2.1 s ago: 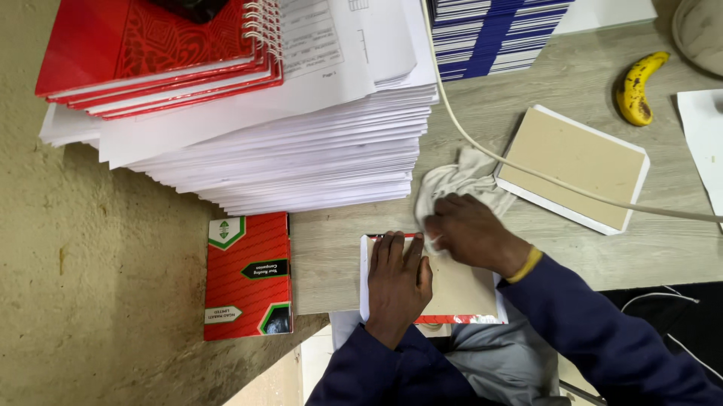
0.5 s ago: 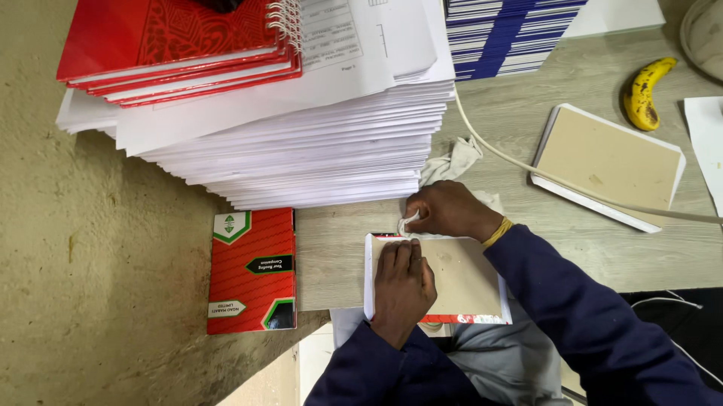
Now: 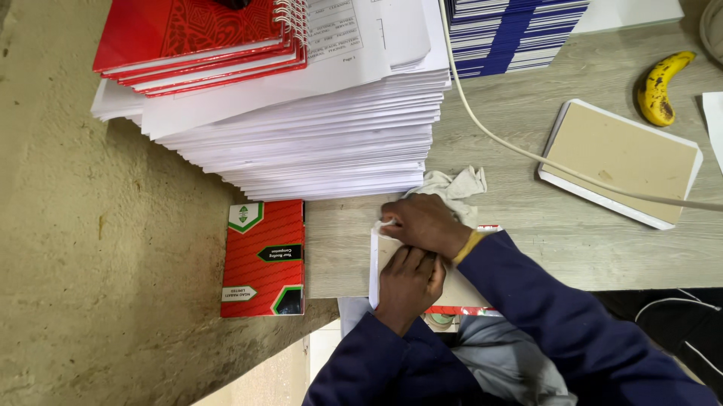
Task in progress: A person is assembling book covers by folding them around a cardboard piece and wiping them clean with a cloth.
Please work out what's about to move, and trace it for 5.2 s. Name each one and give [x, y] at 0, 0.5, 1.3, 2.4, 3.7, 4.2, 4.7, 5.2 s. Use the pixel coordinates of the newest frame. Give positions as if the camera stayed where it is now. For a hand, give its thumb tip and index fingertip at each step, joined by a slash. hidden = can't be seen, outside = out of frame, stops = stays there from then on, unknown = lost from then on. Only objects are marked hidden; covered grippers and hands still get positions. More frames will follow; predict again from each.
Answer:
cardboard book cover with red folded edges: [443, 273] [444, 272] [450, 307] [449, 309] [444, 295] [452, 299] [442, 304] [430, 282]
crumpled white cloth: [450, 192] [535, 175] [533, 187] stops
left hand: [436, 257]/[432, 259] [438, 254]/[431, 255] [400, 306]/[415, 283] [390, 284]/[397, 273] [389, 269]/[386, 250] [392, 272]/[408, 261] [391, 253]/[400, 258] [390, 222]/[393, 221]
right hand: [385, 229]/[388, 225] [512, 224]/[503, 213] [483, 255]/[483, 275] [473, 249]/[477, 247] [496, 246]/[492, 257] [508, 245]/[505, 259] [489, 245]/[479, 260] [437, 236]/[439, 214]

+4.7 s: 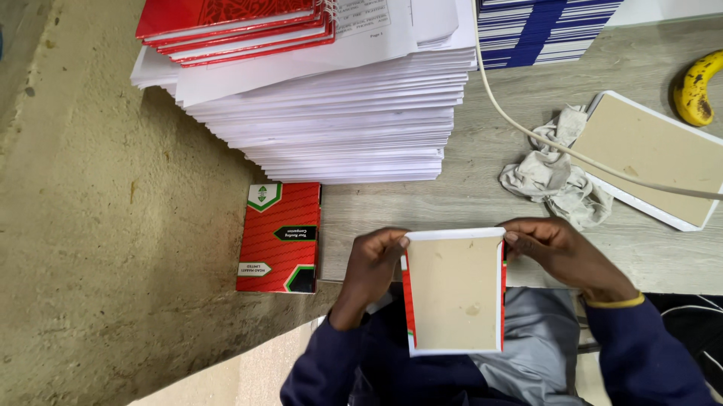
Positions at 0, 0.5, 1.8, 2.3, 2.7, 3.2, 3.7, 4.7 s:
cardboard book cover with red folded edges: [454, 291] [443, 272] [417, 284] [417, 284] [416, 285] [414, 282] [419, 288] [448, 297]
crumpled white cloth: [556, 177] [556, 177] [475, 175] [471, 177] [484, 193] [475, 171] [526, 192] [531, 181]
left hand: [406, 238]/[414, 244] [406, 210]/[409, 209] [417, 250]/[433, 229] [416, 250]/[436, 225] [416, 249]/[433, 226] [417, 253]/[427, 245] [423, 283]/[425, 261] [403, 281]/[419, 261]
right hand: [506, 236]/[494, 251] [452, 226]/[456, 204] [437, 231]/[437, 231] [455, 237]/[453, 241] [484, 254]/[484, 259] [412, 212]/[418, 216] [556, 252]/[529, 233] [496, 249]/[511, 277]

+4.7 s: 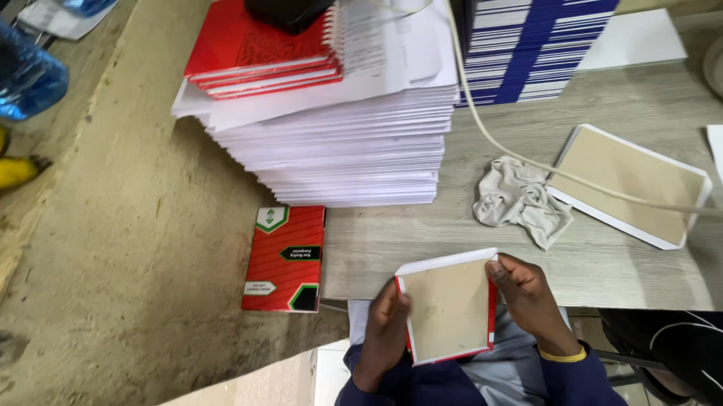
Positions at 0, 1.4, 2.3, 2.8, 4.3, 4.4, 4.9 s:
cardboard book cover with red folded edges: [447, 308] [440, 316] [448, 300] [449, 300] [437, 291] [427, 297] [414, 300]
crumpled white cloth: [520, 200] [520, 200] [520, 200] [520, 200] [520, 200] [520, 200] [480, 202]
left hand: [405, 292]/[419, 274] [392, 279]/[399, 274] [392, 271]/[404, 262] [394, 276]/[406, 267] [409, 257]/[416, 229] [417, 265]/[427, 229] [414, 266]/[431, 247]
right hand: [491, 262]/[506, 289] [479, 265]/[475, 272] [498, 260]/[497, 264] [500, 265]/[502, 271] [442, 259]/[449, 247] [441, 274]/[448, 265] [466, 252]/[460, 247]

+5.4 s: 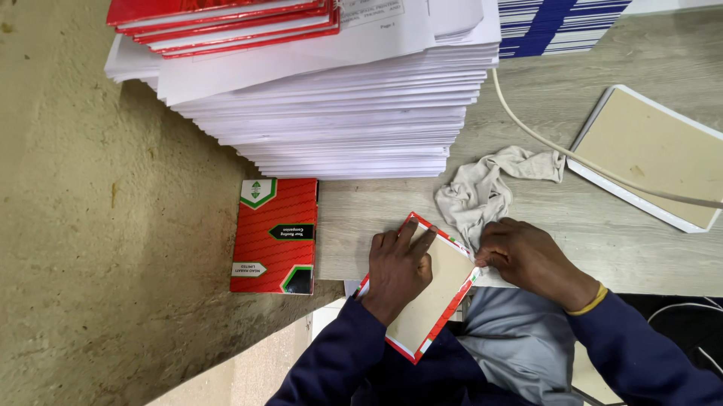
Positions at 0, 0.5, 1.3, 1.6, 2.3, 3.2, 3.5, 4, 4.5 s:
cardboard book cover with red folded edges: [416, 286] [416, 287] [419, 290] [418, 290] [425, 292] [288, 247] [272, 245] [273, 242] [275, 239]
crumpled white cloth: [482, 194] [481, 196] [469, 176] [471, 176] [526, 202] stops
left hand: [416, 249]/[435, 231] [418, 249]/[436, 229] [418, 254]/[433, 239] [421, 260]/[426, 263] [437, 281]/[427, 245] [288, 289]/[309, 267] [279, 301]/[290, 259] [288, 294]/[287, 256] [311, 296]/[290, 258]
right hand: [479, 260]/[485, 265] [482, 258]/[483, 265] [424, 225]/[433, 226] [411, 212]/[415, 215] [494, 316]/[479, 304] [440, 311]/[429, 310] [450, 315]/[439, 314] [478, 305]/[465, 306] [691, 263]/outside

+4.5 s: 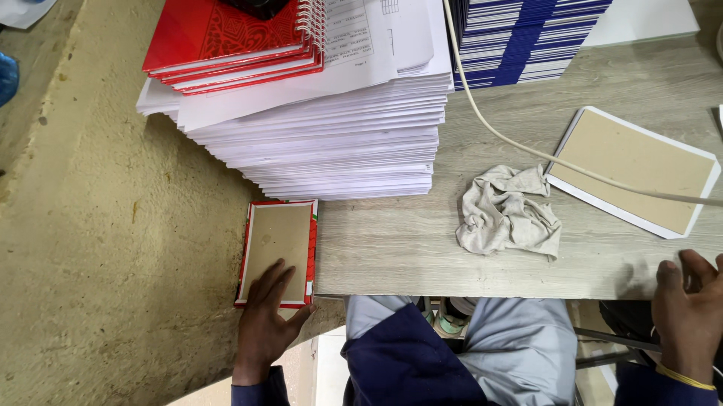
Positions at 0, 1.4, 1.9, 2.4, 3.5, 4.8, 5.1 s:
cardboard book cover with white flaps: [633, 171] [661, 152] [427, 287] [425, 302] [450, 254] stops
left hand: [312, 306]/[293, 269] [315, 299]/[294, 264] [350, 322]/[365, 288] [373, 289]/[369, 297] [403, 223]/[398, 211] [425, 235]/[431, 209] [427, 238]/[429, 225]
right hand: [671, 264]/[712, 256] [704, 239]/[702, 257] [499, 280]/[508, 282] [519, 212]/[469, 221] [492, 223]/[495, 206] [439, 243]/[434, 235] [437, 232]/[435, 216]

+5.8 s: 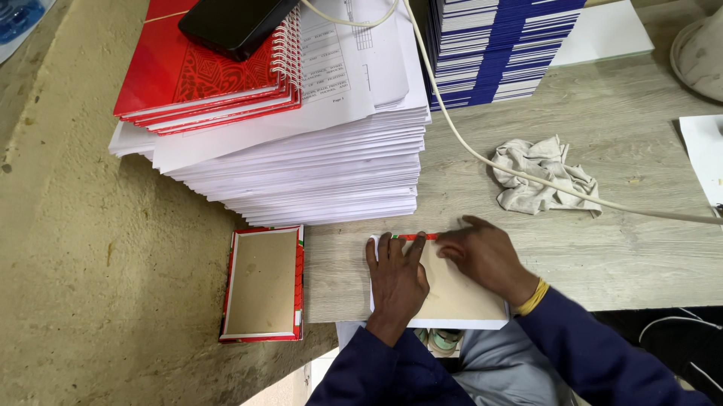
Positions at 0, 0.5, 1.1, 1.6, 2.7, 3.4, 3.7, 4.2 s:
cardboard book cover with white flaps: [438, 280] [436, 281] [438, 278] [435, 304] stops
crumpled white cloth: [543, 177] [543, 177] [543, 177] [542, 173] [459, 205] [460, 201] [450, 202] [452, 207]
left hand: [416, 260]/[423, 236] [415, 259]/[423, 237] [414, 259]/[423, 238] [415, 276]/[424, 254] [415, 268]/[418, 257] [409, 273]/[414, 256] [407, 276]/[411, 259] [406, 284]/[410, 268]
right hand: [439, 252]/[438, 248] [450, 257]/[450, 249] [459, 250]/[467, 243] [519, 205]/[506, 198] [421, 257]/[428, 260] [419, 251]/[421, 251] [396, 249]/[396, 251] [407, 258]/[421, 263]

